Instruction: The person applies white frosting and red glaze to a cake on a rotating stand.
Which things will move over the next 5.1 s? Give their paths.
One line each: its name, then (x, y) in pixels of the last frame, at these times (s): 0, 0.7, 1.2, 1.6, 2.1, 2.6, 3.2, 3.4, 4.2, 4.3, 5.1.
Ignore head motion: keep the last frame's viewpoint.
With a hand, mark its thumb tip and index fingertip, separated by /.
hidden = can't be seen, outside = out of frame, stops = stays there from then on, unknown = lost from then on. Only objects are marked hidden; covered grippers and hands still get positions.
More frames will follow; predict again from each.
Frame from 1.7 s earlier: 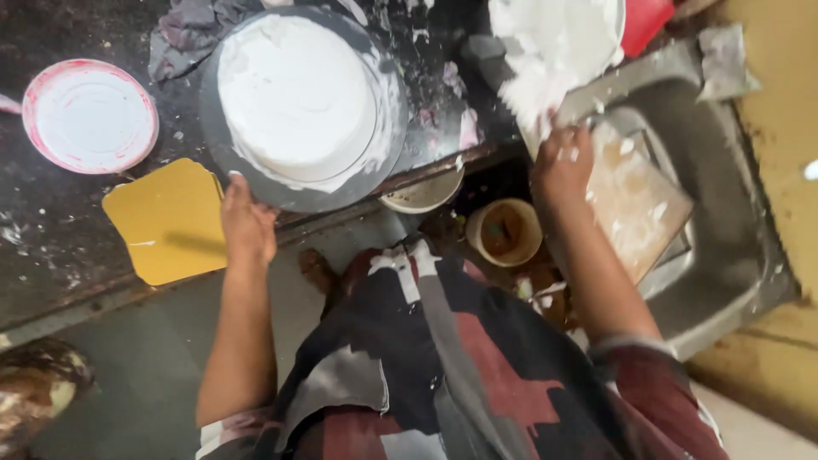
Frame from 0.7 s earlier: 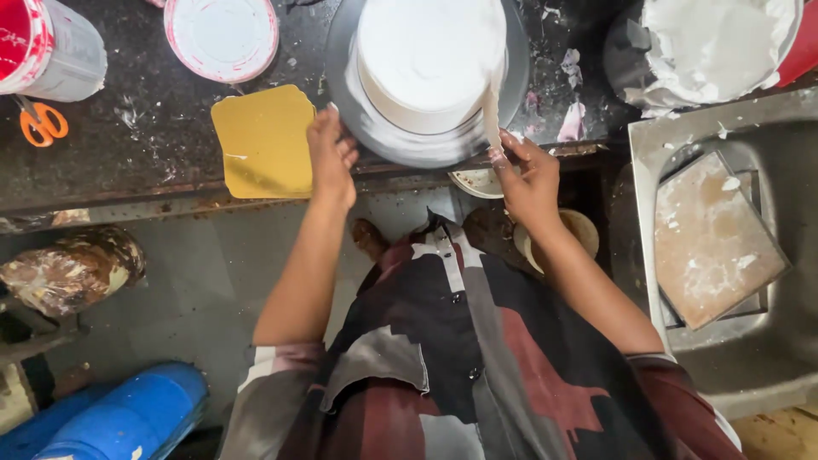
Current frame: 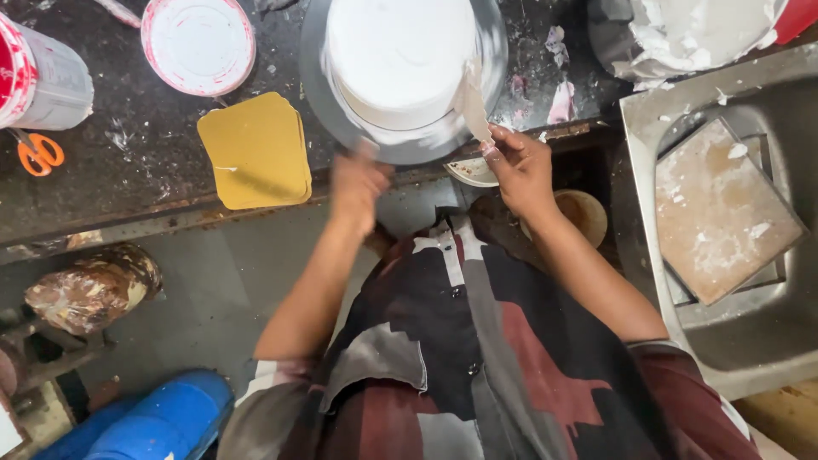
triangular serrated icing scraper: (473, 105) (475, 111) (481, 121) (715, 78) (625, 128) (482, 84) (467, 113) (469, 113) (468, 124) (469, 122) (465, 128)
left hand: (374, 150)/(379, 156) (401, 190)/(409, 175) (403, 186)/(395, 163) (376, 153)/(381, 158) (321, 116)/(326, 110) (354, 134)/(366, 131) (393, 160)/(406, 169) (375, 144)/(380, 135) (372, 147)/(380, 142) (327, 125)/(338, 125) (332, 124)/(340, 117)
right hand: (485, 149)/(485, 128) (486, 156)/(488, 136) (497, 167)/(498, 147) (698, 134)/(719, 112) (647, 164)/(639, 144) (500, 122)/(503, 106) (479, 151)/(484, 130) (480, 152)/(483, 130) (473, 166)/(478, 140) (473, 165)/(478, 140) (463, 170)/(469, 144)

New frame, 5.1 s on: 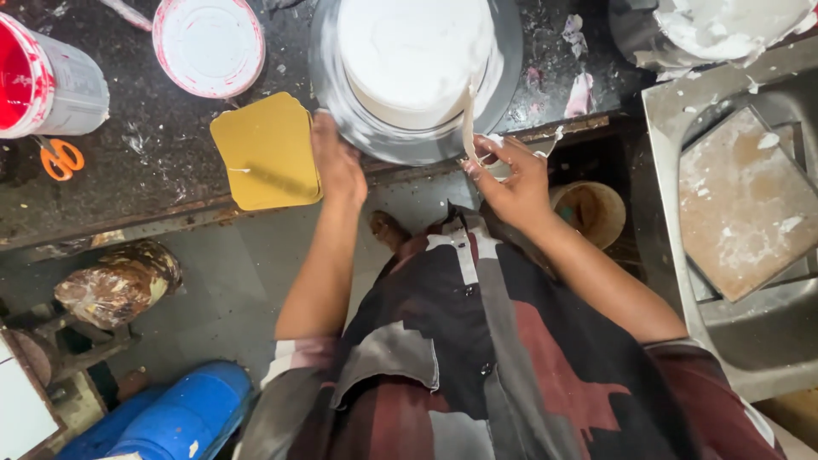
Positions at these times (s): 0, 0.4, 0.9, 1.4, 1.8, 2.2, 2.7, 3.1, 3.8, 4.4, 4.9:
triangular serrated icing scraper: (469, 124) (466, 125) (466, 134) (727, 38) (551, 101) (527, 102) stops
long black-handled palette knife: hidden hidden hidden hidden hidden hidden (615, 71) (599, 82) (576, 95) (663, 107) (558, 88)
left hand: (337, 122)/(345, 113) (344, 123)/(358, 121) (391, 164)/(391, 159) (366, 155)/(378, 165) (357, 169)/(359, 158) (289, 161)/(272, 156) (338, 185)/(328, 172) (533, 195)/(539, 165) (460, 224)/(459, 216) (548, 211)/(518, 210) (463, 231)/(443, 229)
right hand: (469, 166)/(475, 139) (470, 167)/(475, 144) (483, 181)/(485, 158) (707, 94)/(712, 72) (574, 131)/(578, 108) (642, 1)/(594, 13) (567, 133)/(569, 121) (582, 134)/(587, 116) outside (676, 97)/(689, 109) (742, 29)/(743, 12)

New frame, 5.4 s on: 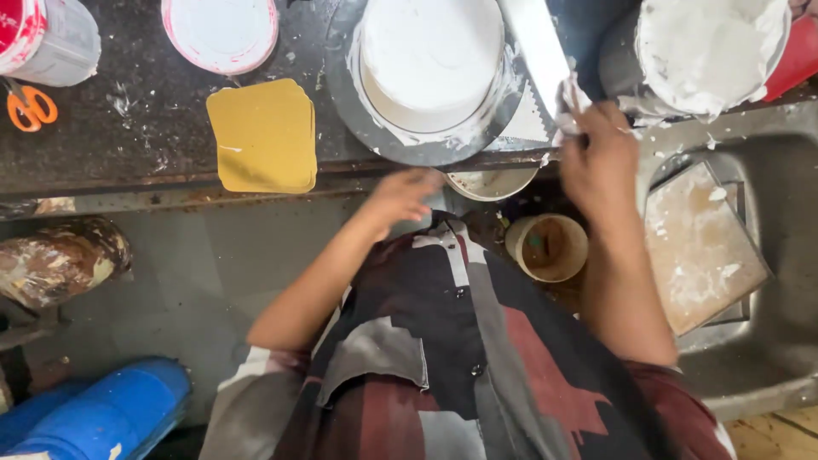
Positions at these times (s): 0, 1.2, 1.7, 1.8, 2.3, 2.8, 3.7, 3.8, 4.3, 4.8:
long black-handled palette knife: (547, 64) (481, 54) (586, 98) (578, 83) outside (516, 27) (667, 108) (702, 219) (513, 93) (566, 50)
left hand: (435, 183)/(432, 171) (461, 182)/(468, 162) (489, 183)/(475, 184) (494, 161)/(484, 176) (420, 160)/(434, 159) (373, 148)/(367, 133) (517, 210)/(513, 189) (546, 248)/(530, 224) (459, 175)/(451, 192) (412, 160)/(417, 168)
right hand: (570, 133)/(571, 112) (477, 128)/(469, 109) (738, 104)/(746, 73) (675, 128)/(679, 97) (600, 84)/(610, 59) (552, 102)/(551, 79) (647, 111)/(631, 107) (680, 97)/(665, 87) (635, 132)/(640, 96) (566, 109)/(576, 95)

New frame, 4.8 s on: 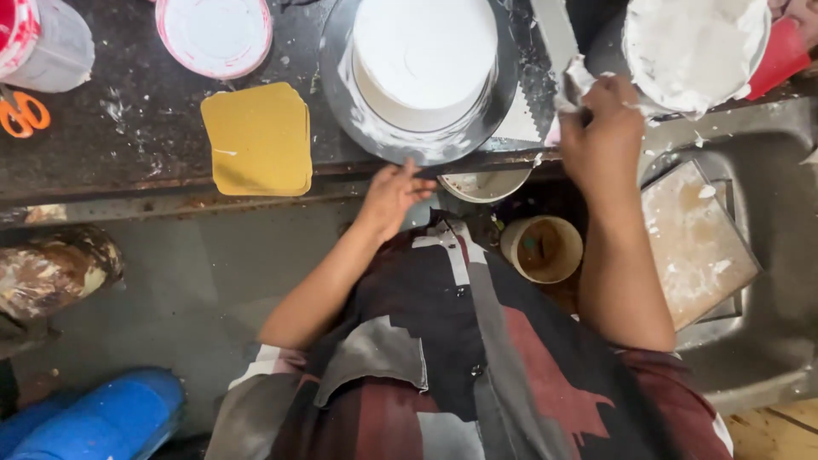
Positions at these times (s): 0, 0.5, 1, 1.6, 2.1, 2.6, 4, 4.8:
round grey cake turntable: (419, 72) (415, 71) (407, 71) (407, 71) (414, 67) (414, 67) (406, 58) (419, 65)
white frosted cake: (423, 57) (423, 58) (415, 57) (415, 57) (422, 48) (423, 51) (411, 41) (426, 48)
long black-handled palette knife: (560, 51) (523, 51) (478, 88) (529, 92) (581, 52) (541, 48) (571, 84) (580, 42)
left hand: (410, 162)/(415, 170) (364, 140)/(360, 125) (414, 195)/(418, 174) (466, 189)/(451, 197) (347, 94)/(315, 76) (352, 117)/(365, 118) (487, 179)/(472, 187) (392, 145)/(397, 148)
right hand: (560, 108)/(571, 94) (543, 105)/(550, 93) (475, 139)/(461, 120) (698, 116)/(713, 87) (570, 135)/(589, 117) (556, 116)/(564, 96) (698, 107)/(712, 80) (585, 117)/(596, 81)

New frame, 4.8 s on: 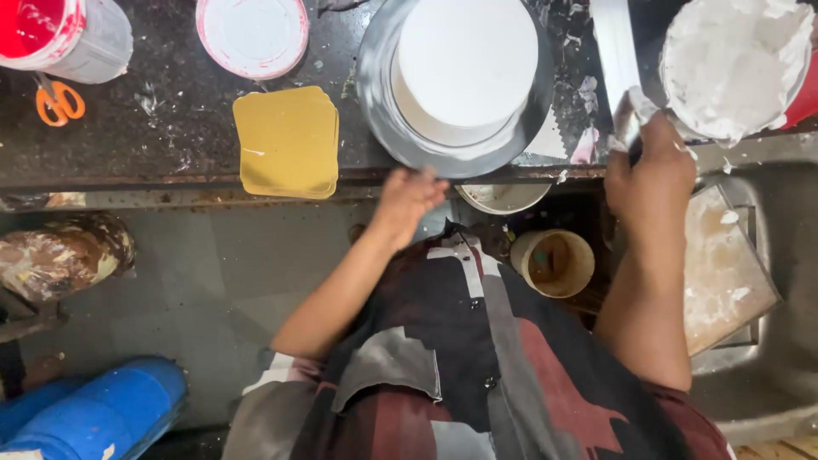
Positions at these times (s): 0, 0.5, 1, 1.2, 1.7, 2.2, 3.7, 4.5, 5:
long black-handled palette knife: (621, 70) (550, 66) (425, 148) (524, 101) (640, 192) (564, 111) (432, 161) (688, 257) (629, 167)
left hand: (419, 157)/(423, 160) (406, 156)/(410, 153) (420, 173)/(424, 170) (484, 204)/(498, 185) (532, 248)/(503, 228) (490, 199)/(482, 180) (435, 189)/(432, 184) (560, 274)/(561, 242) (483, 246)/(484, 214)
right hand: (621, 144)/(635, 110) (566, 127)/(572, 111) (491, 184)/(484, 169) (517, 172)/(516, 161) (724, 138)/(721, 131) (540, 174)/(575, 121) (472, 187)/(465, 174) (799, 125)/(801, 115) (736, 105)/(743, 96)

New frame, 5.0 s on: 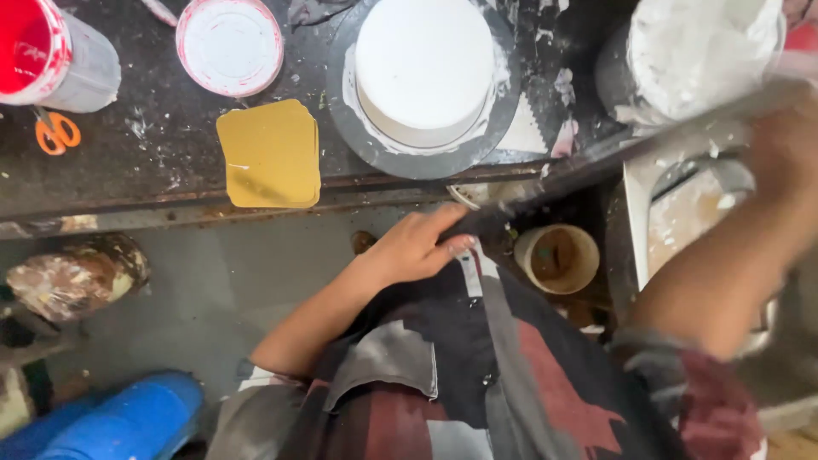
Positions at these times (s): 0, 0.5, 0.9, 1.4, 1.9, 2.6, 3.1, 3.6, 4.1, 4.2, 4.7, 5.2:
long black-handled palette knife: (607, 160) (574, 85) (562, 72) (526, 65) (411, 153) (569, 107) (484, 89) (219, 216) (157, 202) (152, 183) (88, 8) outside
grey wiping cloth: (317, 10) (317, 10) (317, 10) (317, 10) (317, 10) (317, 10) (317, 10) (317, 10) outside outside outside outside
left hand: (469, 246)/(468, 214) (461, 175)/(441, 142) (380, 167)/(374, 159) (389, 161)/(372, 147) (407, 191)/(403, 175) (464, 213)/(447, 207) (446, 204)/(452, 216) (270, 300)/(294, 300) (183, 273)/(208, 279) (169, 258)/(195, 266) (111, 95)/(138, 118) (83, 19)/(123, 46)
right hand: (731, 90)/(737, 79) (542, 125)/(551, 75) (557, 136)/(558, 131) (542, 121)/(550, 106) (446, 183)/(435, 163) (697, 118)/(703, 97) (730, 99)/(788, 86) (299, 181)/(311, 123) outside outside outside outside

